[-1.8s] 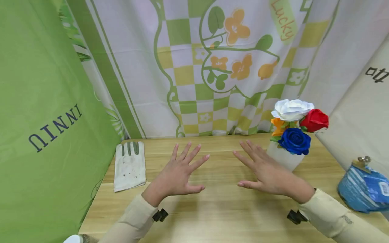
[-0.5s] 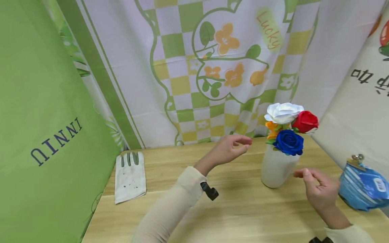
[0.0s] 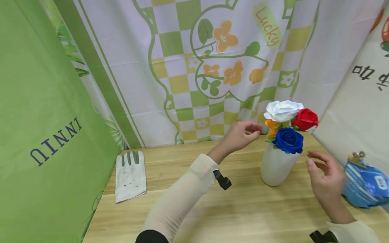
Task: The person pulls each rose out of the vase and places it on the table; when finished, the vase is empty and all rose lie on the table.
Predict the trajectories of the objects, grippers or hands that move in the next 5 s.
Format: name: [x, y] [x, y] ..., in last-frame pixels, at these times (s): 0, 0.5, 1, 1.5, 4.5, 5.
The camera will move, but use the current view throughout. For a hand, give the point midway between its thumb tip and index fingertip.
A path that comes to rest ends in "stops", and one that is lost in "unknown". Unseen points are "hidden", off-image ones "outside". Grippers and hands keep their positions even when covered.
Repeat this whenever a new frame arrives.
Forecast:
orange rose: [271, 128] [271, 128] [272, 124] [271, 124] [274, 100] [273, 97]
left hand: [263, 132] [271, 131] [276, 128] [276, 127] [271, 108] [271, 105]
right hand: [311, 155] [293, 152] [291, 152] [290, 151] unknown

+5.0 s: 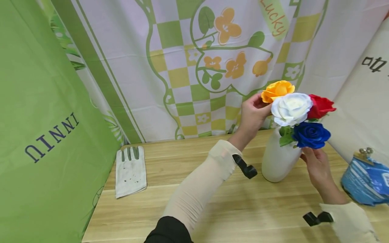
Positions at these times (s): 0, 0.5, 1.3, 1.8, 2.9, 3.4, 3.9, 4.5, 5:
orange rose: [278, 92] [276, 87] [267, 70] [247, 48] [233, 69] [229, 95] [226, 109] [226, 127] [226, 137]
left hand: [275, 100] [274, 96] [267, 76] [246, 59] [235, 75] [232, 98] [229, 112] [229, 128] [229, 138]

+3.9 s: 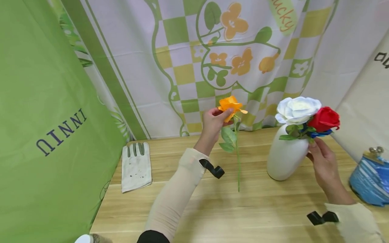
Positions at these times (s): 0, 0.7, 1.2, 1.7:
orange rose: [232, 107] [231, 125] [231, 134] [230, 142]
left hand: [234, 109] [234, 126] [234, 136] [233, 144]

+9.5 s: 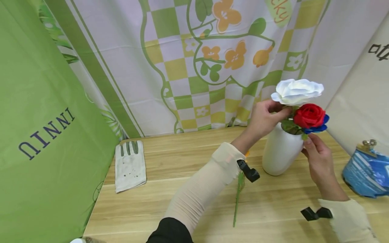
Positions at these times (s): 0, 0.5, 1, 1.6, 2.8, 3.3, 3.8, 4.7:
white rose: [297, 92] [295, 90] [291, 87] [294, 81] [304, 60] [308, 43] [315, 29] [305, 8]
left hand: [291, 108] [290, 105] [292, 101] [293, 97] [298, 81] [300, 69] [306, 58] [305, 32]

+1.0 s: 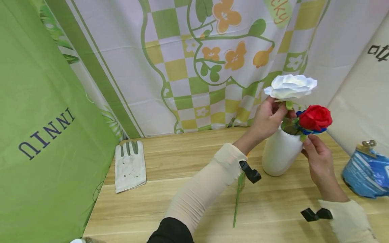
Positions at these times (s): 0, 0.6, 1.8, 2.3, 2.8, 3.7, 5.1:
white rose: [291, 88] [294, 81] [303, 60] [308, 44] [315, 30] [305, 9] [240, 39]
left hand: [292, 101] [293, 98] [298, 82] [300, 69] [306, 59] [305, 32] [241, 59]

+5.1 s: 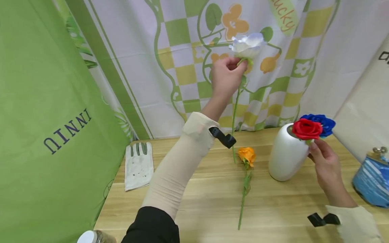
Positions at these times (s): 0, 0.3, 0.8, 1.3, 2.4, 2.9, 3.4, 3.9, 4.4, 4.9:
white rose: [247, 46] [234, 83] [232, 108] [234, 124] [232, 141] [233, 143] [232, 144] [231, 145] stops
left hand: [248, 65] [237, 95] [235, 117] [236, 132] [234, 151] [234, 153] [234, 154] [232, 154] [235, 148] [262, 135]

